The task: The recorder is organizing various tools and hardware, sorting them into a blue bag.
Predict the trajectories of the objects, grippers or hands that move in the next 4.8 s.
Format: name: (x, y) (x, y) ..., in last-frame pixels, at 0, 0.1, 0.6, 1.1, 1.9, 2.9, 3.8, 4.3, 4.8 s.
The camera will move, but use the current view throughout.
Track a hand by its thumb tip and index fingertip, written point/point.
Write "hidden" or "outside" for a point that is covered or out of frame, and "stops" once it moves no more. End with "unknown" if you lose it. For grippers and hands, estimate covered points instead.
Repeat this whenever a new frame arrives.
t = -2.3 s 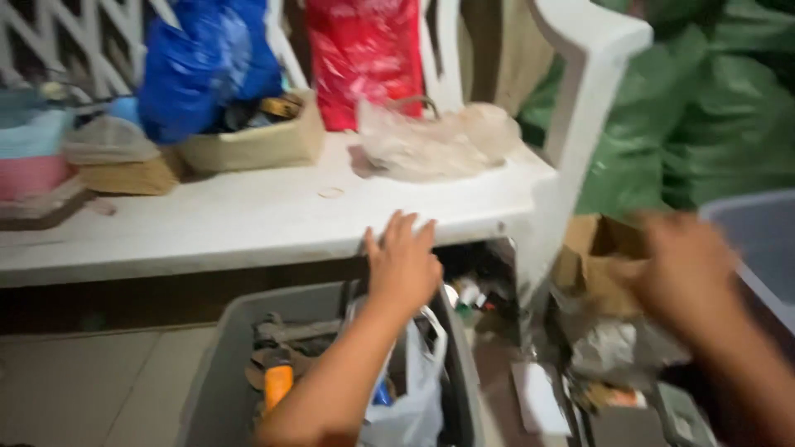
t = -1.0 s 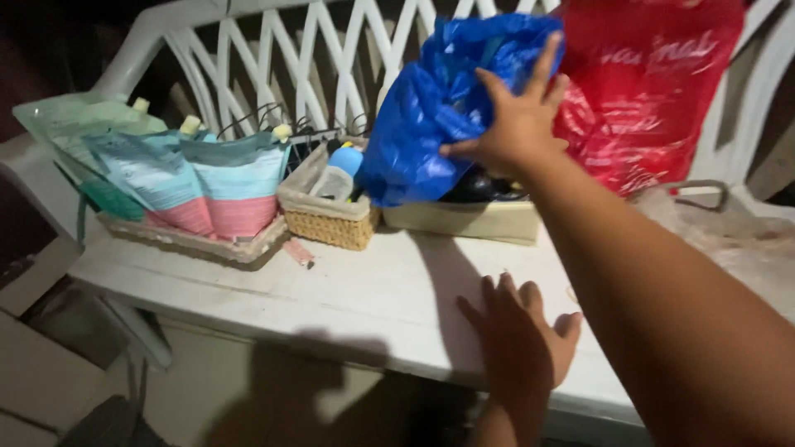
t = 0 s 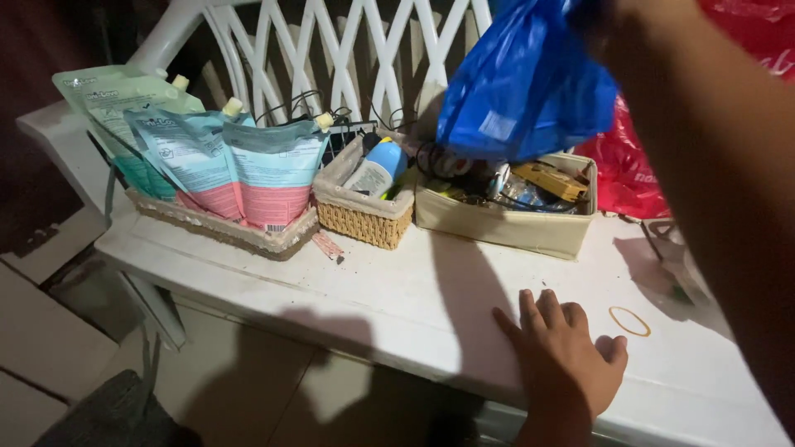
blue plastic bag: (528, 84) (559, 67) outside outside outside outside outside outside outside
left hand: (618, 342)/(562, 307) (616, 331)/(560, 299) (596, 308)/(556, 269) (591, 306)/(573, 278) outside outside outside outside outside
right hand: (560, 74)/(565, 58) (562, 89)/(561, 86) outside unknown

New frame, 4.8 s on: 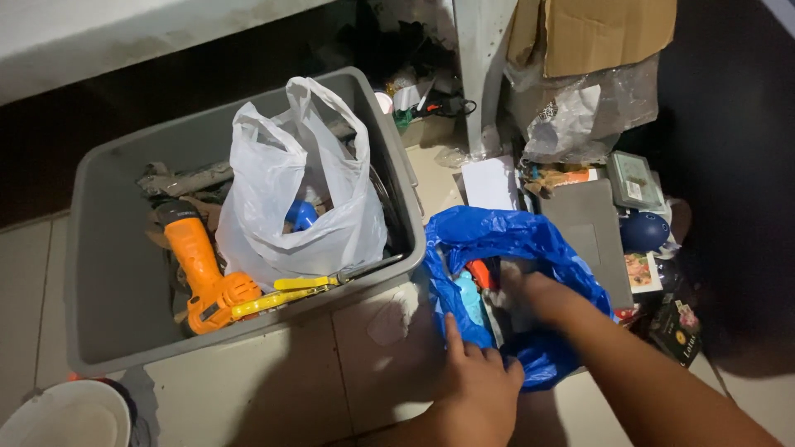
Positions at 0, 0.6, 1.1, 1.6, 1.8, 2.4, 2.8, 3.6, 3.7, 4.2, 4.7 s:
blue plastic bag: (515, 292) (525, 308) (528, 309) (528, 309) (528, 309) (528, 309) (528, 309) (526, 285) (524, 285) (504, 275) (501, 278)
crumpled stained beige rag: hidden (551, 198) (545, 185) (577, 146) (578, 144) (431, 160) stops
dark gray square sanding pad: hidden (512, 238) (502, 220) (486, 211) (481, 208) (494, 219) (651, 154) hidden hidden hidden hidden
left hand: (506, 390)/(507, 363) (486, 337)/(482, 310) (505, 252)/(488, 216) (476, 226)/(473, 202) (468, 222)/(468, 200) (480, 228)/(480, 209) (507, 255)/(502, 236) (526, 378)/(521, 344) (528, 382)/(527, 341) (518, 397)/(502, 349) (503, 395)/(485, 352)
right hand: (516, 321)/(506, 278) (539, 247)/(519, 209) (549, 223)/(537, 177) (600, 169)/(567, 156) (619, 166)/(579, 158) (540, 201)/(534, 183) (677, 182)/(665, 180) (680, 185)/(695, 171) (609, 177)/(606, 164) (473, 271)/(473, 259) (467, 260)/(471, 255)

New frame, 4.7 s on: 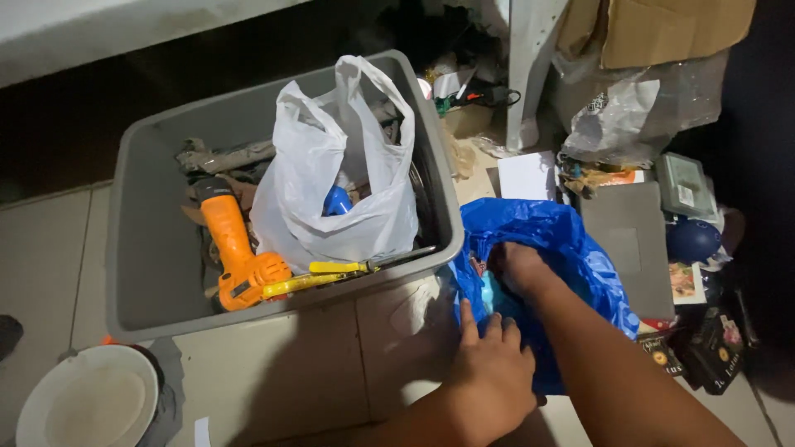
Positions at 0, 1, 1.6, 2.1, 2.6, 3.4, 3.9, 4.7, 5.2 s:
blue plastic bag: (544, 283) (605, 346) stops
orange utility knife: hidden (575, 232) (577, 292) (553, 295) (559, 308) (528, 287) (533, 281) (566, 298) (584, 373)
black tape roll: hidden (574, 198) (603, 261) (600, 239) (666, 217) (653, 245) (624, 319) (723, 257) (681, 342)
left hand: (536, 402)/(518, 356) (548, 348)/(536, 312) (566, 344)/(582, 343) (525, 342)/(541, 346) (519, 347)/(535, 354) (506, 329)/(521, 344) (510, 322)/(516, 283) (506, 313)/(521, 292) (534, 366)/(553, 357)
right hand: (497, 259)/(501, 254) (571, 239)/(553, 209) (613, 285)/(597, 264) (623, 259)/(598, 249) (699, 227)/(667, 235) (699, 276)/(666, 279) (682, 309)/(661, 349) (762, 230)/(727, 244) (649, 335)/(628, 319)

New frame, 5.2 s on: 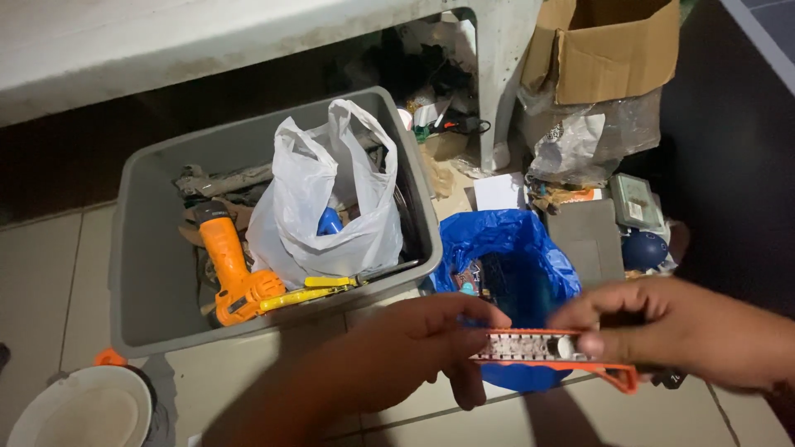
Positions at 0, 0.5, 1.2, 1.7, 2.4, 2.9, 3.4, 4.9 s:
orange utility knife: (532, 348) (498, 296) (498, 307) (497, 310) (493, 308) (501, 309) (509, 299) (517, 301)
black tape roll: (605, 318) (578, 384) hidden hidden hidden (553, 402) (549, 390) (548, 380)
left hand: (484, 332)/(502, 329) (471, 284)/(491, 271) (478, 286)/(498, 285) (480, 288)/(498, 289) (475, 285)/(491, 292) (482, 288)/(494, 283) (526, 388)/(490, 265) (518, 371)/(501, 287)
right hand: (584, 317)/(571, 306) (536, 354)/(523, 339) (505, 372)/(488, 348) (504, 373)/(483, 349) (505, 367)/(483, 347) (511, 352)/(489, 341) (518, 337)/(487, 324) (525, 325)/(499, 341)

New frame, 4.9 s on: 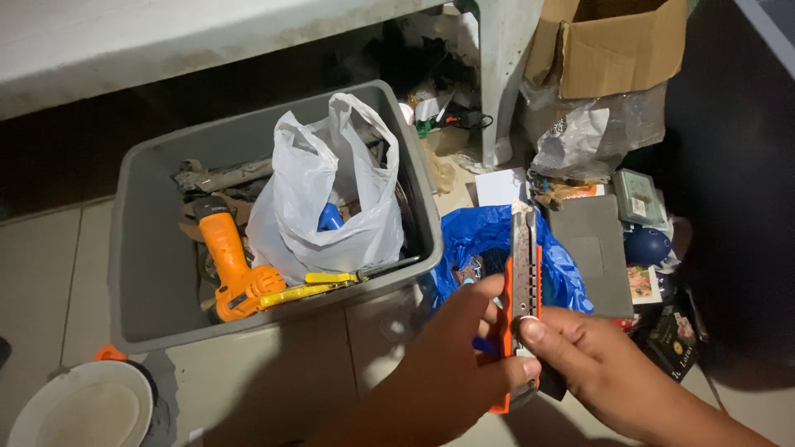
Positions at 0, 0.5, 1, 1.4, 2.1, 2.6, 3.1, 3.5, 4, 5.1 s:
orange utility knife: (523, 300) (525, 300) (531, 301) (525, 297) (518, 296) (525, 294) (530, 298) (524, 299) (523, 298) (522, 282)
black tape roll: (553, 380) (563, 372) (566, 373) (569, 383) (565, 386) (563, 384) (573, 382) (566, 386) (557, 380) (551, 374)
left hand: (525, 372)/(507, 286) (521, 412)/(504, 283) (521, 414)/(518, 282) (522, 410)/(511, 274) (517, 409)/(501, 273) (523, 378)/(511, 282) (514, 366)/(521, 283) (514, 368)/(521, 286) (513, 366)/(523, 285) (516, 348)/(517, 282)
right hand: (530, 325)/(503, 341) (530, 315)/(502, 332) (535, 311)/(501, 311) (527, 335)/(494, 312) (521, 335)/(493, 316) (525, 329)/(500, 327) (536, 326)/(507, 305) (529, 327)/(502, 319) (531, 319)/(499, 315) (528, 316)/(499, 307)

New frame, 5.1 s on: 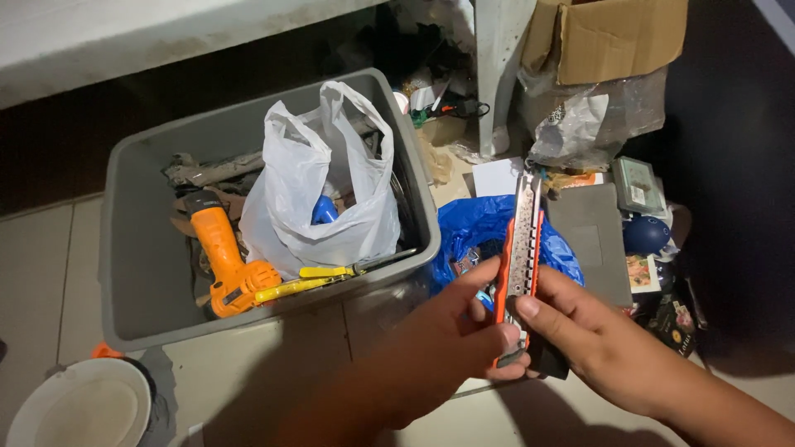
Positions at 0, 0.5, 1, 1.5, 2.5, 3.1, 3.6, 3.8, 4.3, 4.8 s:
blue plastic bag: (502, 267) (502, 267) (502, 267) (502, 267) (568, 254) (536, 268) (520, 278) (512, 279) (495, 284) (481, 275)
orange utility knife: (519, 268) (510, 249) (497, 201) (618, 163) (670, 268) (650, 304) stops
black tape roll: (549, 360) (541, 329) (520, 261) (614, 232) hidden hidden hidden hidden hidden hidden
left hand: (512, 335)/(514, 268) (509, 306)/(508, 248) (497, 236)/(499, 203) (531, 225)/(521, 187) (493, 245)/(502, 223) (478, 256)/(487, 241) (475, 316)/(470, 299) (471, 356)/(460, 351) (450, 335)/(438, 322) (445, 330)/(432, 306)
right hand: (525, 302)/(497, 295) (518, 262)/(494, 275) (504, 212)/(492, 226) (607, 187)/(584, 198) (662, 274)/(682, 283) (573, 279)/(560, 266) (547, 354)/(551, 351) (512, 320)/(507, 313) (491, 286)/(477, 277) (440, 298)/(461, 293)

